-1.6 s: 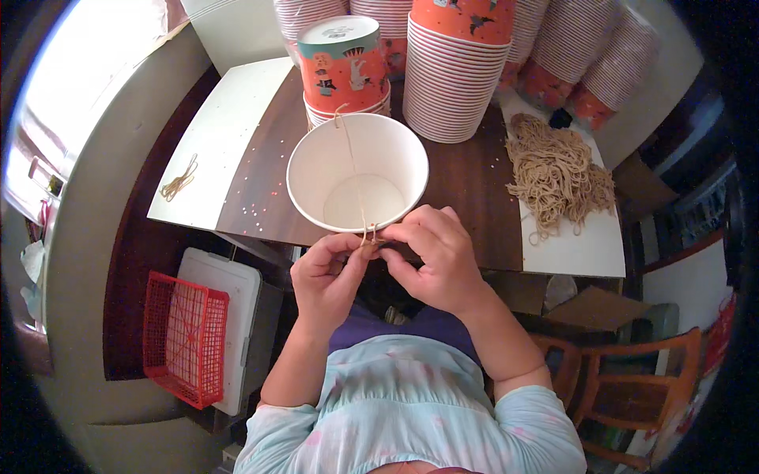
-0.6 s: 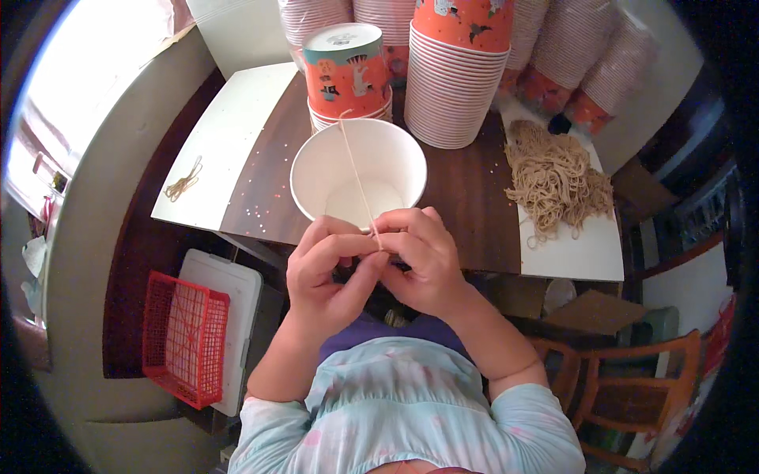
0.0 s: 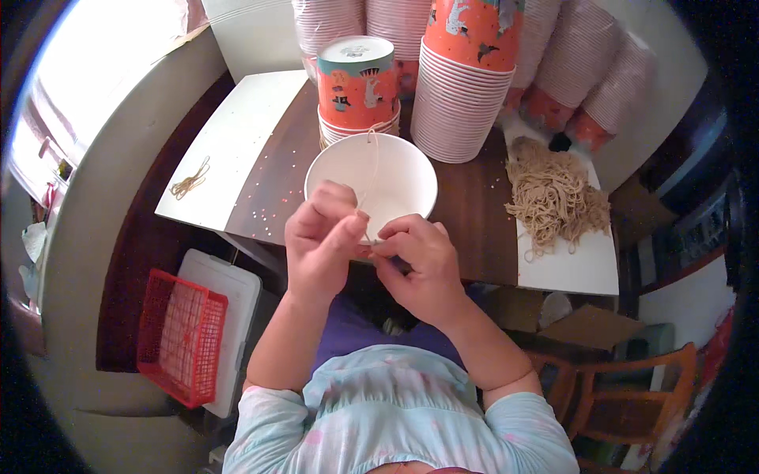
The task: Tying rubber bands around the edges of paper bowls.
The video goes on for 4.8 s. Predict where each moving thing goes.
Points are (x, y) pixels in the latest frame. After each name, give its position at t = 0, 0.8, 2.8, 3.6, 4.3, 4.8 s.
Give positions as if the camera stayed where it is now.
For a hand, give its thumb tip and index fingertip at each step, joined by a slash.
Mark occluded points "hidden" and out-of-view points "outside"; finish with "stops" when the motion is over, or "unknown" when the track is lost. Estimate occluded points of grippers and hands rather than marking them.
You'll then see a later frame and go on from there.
orange paper bowl: (371, 187) (374, 180) (372, 78) stops
orange paper bowl: (473, 28) (473, 28) outside (473, 161) (461, 173) (461, 173)
tan elastic string: (364, 199) (385, 189) hidden hidden hidden hidden
left hand: (360, 223)/(355, 226) (381, 258)/(377, 256) (507, 429)/(592, 324) (532, 467)/(599, 441) (517, 462)/(587, 415) (420, 342)/(432, 339)
right hand: (377, 261)/(383, 252) (422, 162)/(424, 116) outside (503, 197)/(485, 190) (543, 230)/(538, 228) (576, 231)/(578, 232)

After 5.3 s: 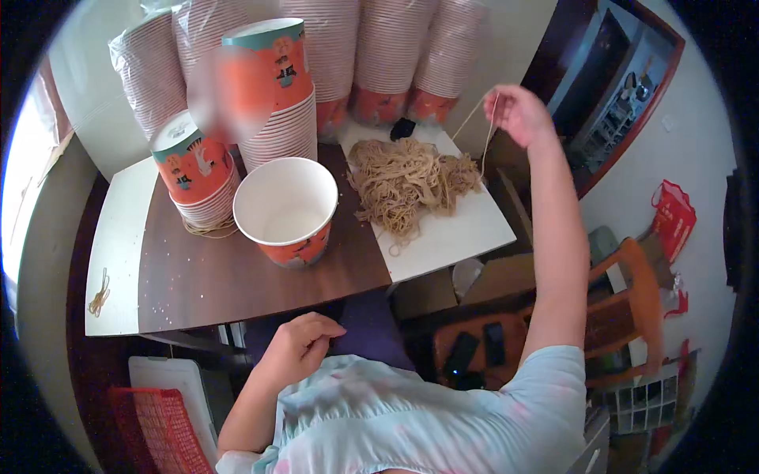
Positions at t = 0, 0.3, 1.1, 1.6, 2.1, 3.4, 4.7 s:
orange paper bowl: (286, 211) (286, 211) (286, 211) (286, 211) (286, 211) (286, 211) (302, 239)
tan elastic string: (489, 113) (513, 64) (380, 281) (357, 272) (343, 336) (316, 326) (340, 254)
left hand: (324, 340)/(338, 332) (325, 313)/(333, 299) (363, 346)/(370, 327) (351, 340)/(349, 321) (319, 352)/(326, 352) (310, 324)/(315, 331) (244, 248)/(254, 240)
right hand: (498, 88)/(493, 92) (520, 31)/(511, 34) (389, 255)/(381, 257) (378, 262)/(372, 267) (366, 302)/(369, 297) (324, 323)/(321, 318) (286, 231)/(289, 228)

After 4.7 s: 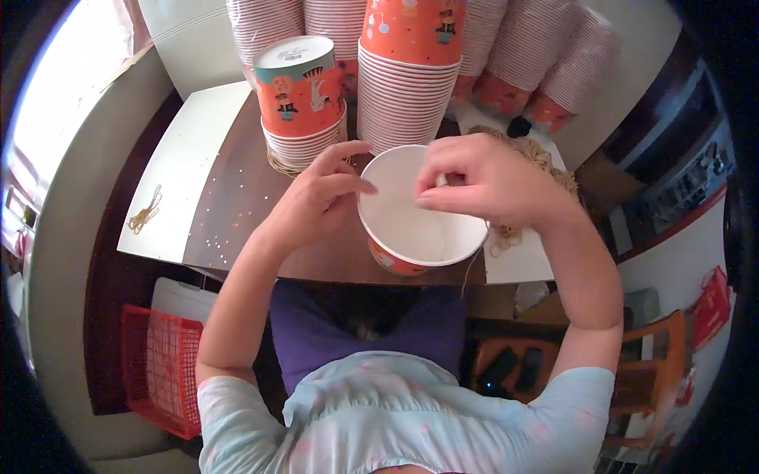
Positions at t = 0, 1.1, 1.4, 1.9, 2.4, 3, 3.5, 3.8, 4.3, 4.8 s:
orange paper bowl: (421, 211) (423, 211) (423, 210) (420, 212) (391, 194) (382, 194) stops
tan elastic string: (479, 243) (465, 263) (462, 262) (461, 257) (377, 245) (374, 254) (375, 267) (381, 267) (366, 258) (357, 257)
left hand: (350, 203)/(367, 198) (370, 238)/(365, 223) (372, 238)/(368, 220) (372, 241)/(365, 235) (346, 261)/(347, 261) (356, 282)/(368, 252) (353, 281)/(367, 245) (385, 296)/(362, 243) (360, 268)/(358, 258) (351, 262)/(355, 262)
right hand: (425, 199)/(427, 196) (386, 225)/(388, 223) (387, 226)/(387, 223) (385, 234)/(377, 226) (410, 247)/(403, 197) (370, 287)/(363, 275) (380, 301)/(374, 288) (399, 293)/(400, 284) (396, 266)/(383, 260) (387, 274)/(383, 267)

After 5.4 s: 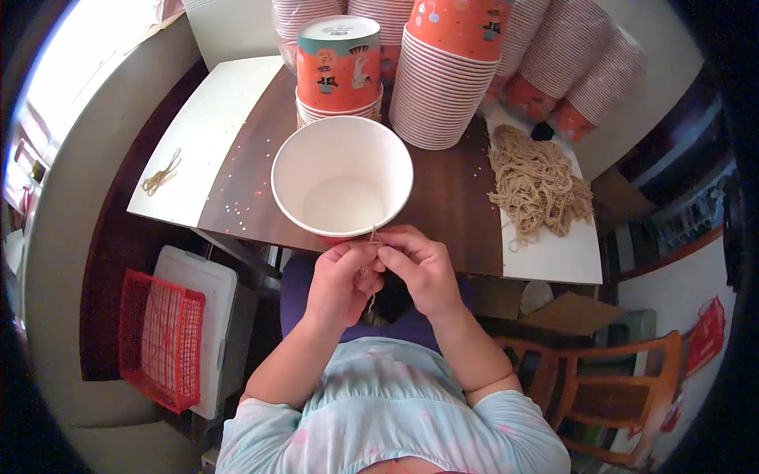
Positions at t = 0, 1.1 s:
right hand: (383, 250)/(374, 238) (389, 251)/(392, 238)

